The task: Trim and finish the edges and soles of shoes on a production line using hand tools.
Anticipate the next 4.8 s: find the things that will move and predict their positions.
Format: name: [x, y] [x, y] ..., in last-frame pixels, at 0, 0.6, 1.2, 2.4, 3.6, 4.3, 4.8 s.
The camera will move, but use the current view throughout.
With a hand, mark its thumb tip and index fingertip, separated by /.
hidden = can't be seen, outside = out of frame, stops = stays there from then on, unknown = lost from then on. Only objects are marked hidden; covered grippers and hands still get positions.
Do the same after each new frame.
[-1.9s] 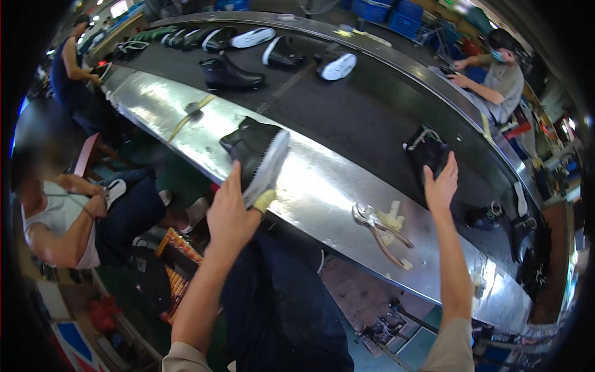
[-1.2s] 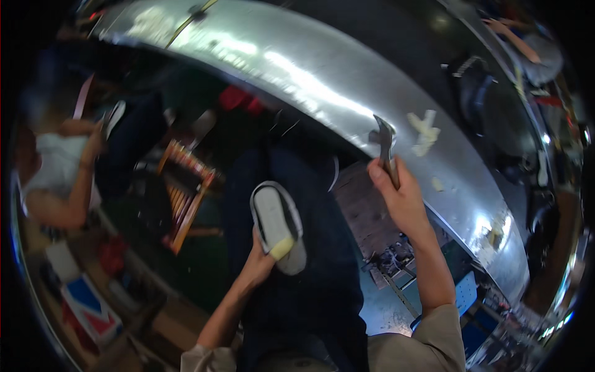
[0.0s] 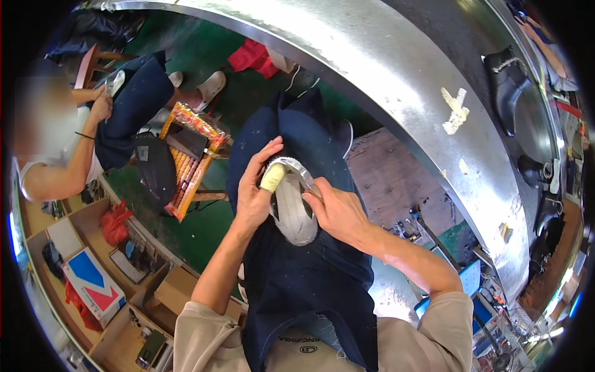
black ankle boot with white insole: [293, 201] [296, 201] [293, 199] [301, 191] [303, 195] [296, 196] [298, 191]
metal lasting pliers: [309, 182] [323, 167] [322, 181] [305, 222] [314, 176] [293, 171] [329, 154]
left hand: [281, 172]/[282, 149] [284, 171]/[287, 144] [277, 185]/[265, 163] [286, 188]/[305, 191] [277, 186]/[275, 160] [292, 181]/[278, 147] [304, 167]/[290, 136]
right hand: [307, 196]/[314, 189] [314, 185]/[320, 172] [326, 190]/[332, 192] [302, 234]/[308, 236] [322, 190]/[333, 180] [300, 183]/[310, 174] [328, 166]/[334, 169]

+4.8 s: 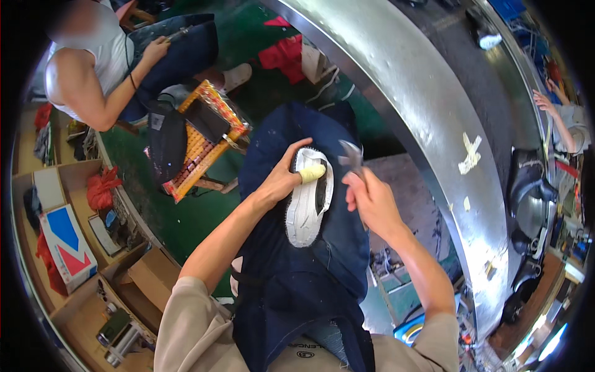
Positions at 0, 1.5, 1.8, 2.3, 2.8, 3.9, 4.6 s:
black ankle boot with white insole: [309, 197] [322, 180] [332, 182] [325, 180] [316, 178] [326, 177] [315, 180]
metal lasting pliers: [355, 167] [365, 208] [347, 192] [336, 179] [329, 173] [357, 198] [337, 214]
left hand: [321, 175]/[311, 143] [301, 157]/[318, 153] [310, 172]/[314, 151] [303, 168]/[306, 149] [292, 164]/[298, 152] [328, 177]/[308, 152] [315, 180]/[298, 152]
right hand: [347, 179]/[350, 183] [356, 217]/[349, 217] [345, 206]/[352, 201] [338, 194]/[351, 190] [329, 186]/[342, 184] [352, 210]/[353, 212] [337, 214]/[342, 227]

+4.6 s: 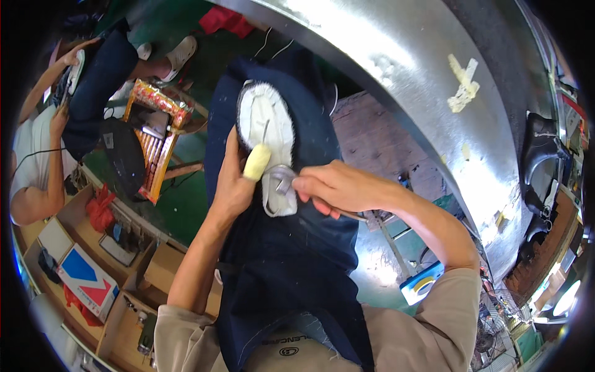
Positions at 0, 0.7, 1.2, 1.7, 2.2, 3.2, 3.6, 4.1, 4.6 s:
black ankle boot with white insole: [269, 149] [267, 152] [284, 146] [273, 156] [283, 147] [261, 156] [267, 158] [258, 157] [267, 167]
metal lasting pliers: [299, 186] [322, 186] [305, 191] [298, 162] [302, 170] [354, 135] [374, 132] [448, 98] [448, 98]
left hand: [266, 151]/[245, 120] [281, 178]/[235, 130] [307, 198]/[252, 124] [256, 138]/[258, 109] [288, 130]/[274, 111] [215, 127]/[256, 111] [247, 128]/[279, 130] [244, 130]/[275, 128] [231, 142]/[246, 124]
right hand: [297, 187]/[310, 198] [322, 207]/[336, 212] [307, 201]/[313, 186] [297, 160]/[306, 167] [298, 172]/[296, 179] [350, 131]/[342, 138] [375, 130]/[366, 132] [354, 137]/[355, 116] [280, 210]/[297, 154]

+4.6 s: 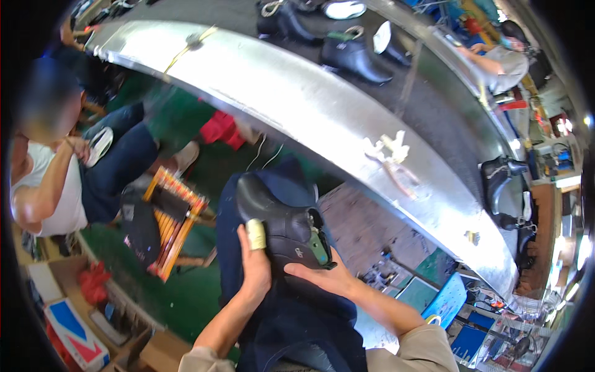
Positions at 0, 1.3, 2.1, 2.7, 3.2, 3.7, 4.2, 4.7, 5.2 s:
black ankle boot with white insole: [284, 228] [474, 152] stops
metal lasting pliers: [390, 167] [390, 167] [390, 167] [390, 167] [390, 167] [390, 167] [390, 167] [390, 167] [389, 146]
black ankle boot with loose chain strap: [342, 9] [342, 9] [342, 9] [359, 9] [366, 17] [380, 56] [272, 249] [278, 232] [264, 226]
left hand: [246, 225]/[255, 215] [231, 237]/[236, 225] [242, 238]/[248, 228] [247, 232]/[260, 231] [250, 225]/[266, 225] [253, 223]/[263, 215] [248, 217]/[269, 209] [265, 214]/[280, 213] [242, 203]/[260, 201]
right hand: [291, 268]/[298, 229] outside [364, 170]/[359, 154] [356, 24]/[360, 20] [382, 35]/[375, 22] [426, 29]/[408, 26] [295, 198]/[286, 195] [318, 247]/[315, 229] [389, 151]/[394, 133]

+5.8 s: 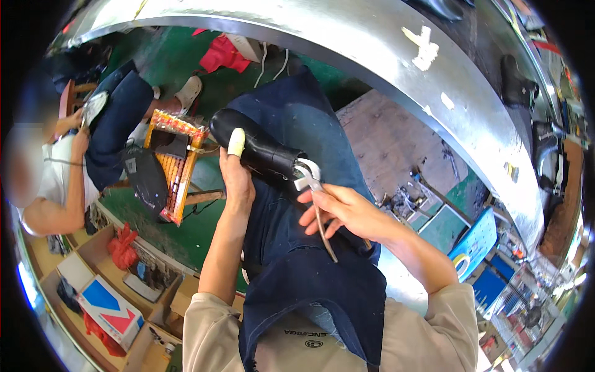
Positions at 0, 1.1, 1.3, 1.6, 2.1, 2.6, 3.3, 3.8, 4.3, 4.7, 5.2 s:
metal lasting pliers: [316, 197] [353, 207] [378, 219] [390, 176] [318, 154] [321, 140] [392, 43] [410, 61] stops
black ankle boot with loose chain strap: [260, 149] [294, 145] [285, 145] [273, 136] [284, 150] [288, 140] [270, 109] [257, 176] [262, 183] [258, 199] [291, 158]
left hand: [233, 135]/[236, 127] [285, 116]/[280, 112] [272, 111]/[270, 111] [230, 101]/[263, 99] [278, 127]/[273, 105] [287, 128]/[282, 102] [261, 145]/[264, 124] [294, 197]/[241, 165] [298, 208]/[244, 177] [304, 214]/[254, 157] [320, 203]/[325, 151]
right hand: [315, 192]/[303, 202] [348, 215]/[352, 226] [370, 229]/[365, 230] [379, 183]/[371, 174] [317, 155]/[304, 153] [315, 150]/[323, 145] [394, 65]/[393, 43] [282, 138]/[262, 158] [279, 124]/[262, 144] [343, 134]/[311, 113] [335, 118]/[321, 124]

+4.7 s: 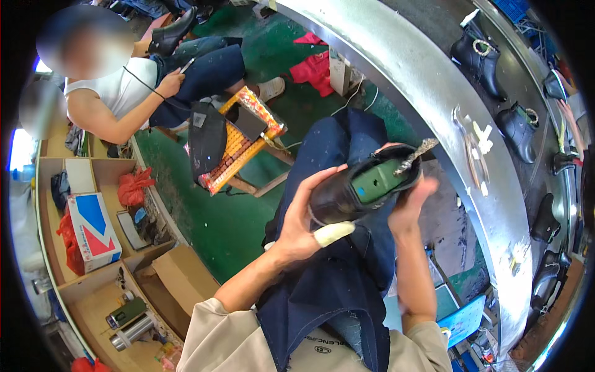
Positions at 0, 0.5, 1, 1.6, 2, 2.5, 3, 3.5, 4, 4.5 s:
metal lasting pliers: [470, 147] [470, 147] [466, 136] [365, 167] [375, 197] [371, 202] [356, 182] [362, 185] [364, 186] [363, 171]
black ankle boot with loose chain strap: [361, 186] [358, 185] [347, 177] [362, 185] [358, 179] [359, 181] [347, 176] [352, 181] [345, 176] [352, 178]
left hand: [348, 230]/[329, 168] [356, 231]/[379, 190] [353, 156]/[345, 147] [344, 165]/[350, 152] [341, 155]/[351, 146] [342, 156]/[353, 146] [328, 155]/[336, 148] [334, 162]/[336, 149] [339, 173]/[332, 158] [348, 177]/[334, 158]
right hand: [408, 178]/[386, 154] [396, 168]/[381, 168] [460, 150]/[467, 143] [366, 182]/[366, 175] [370, 200]/[363, 206] [372, 206]/[362, 215] [358, 195]/[363, 199] [371, 197]/[380, 196] [362, 195]/[361, 203] [367, 178]/[371, 173]

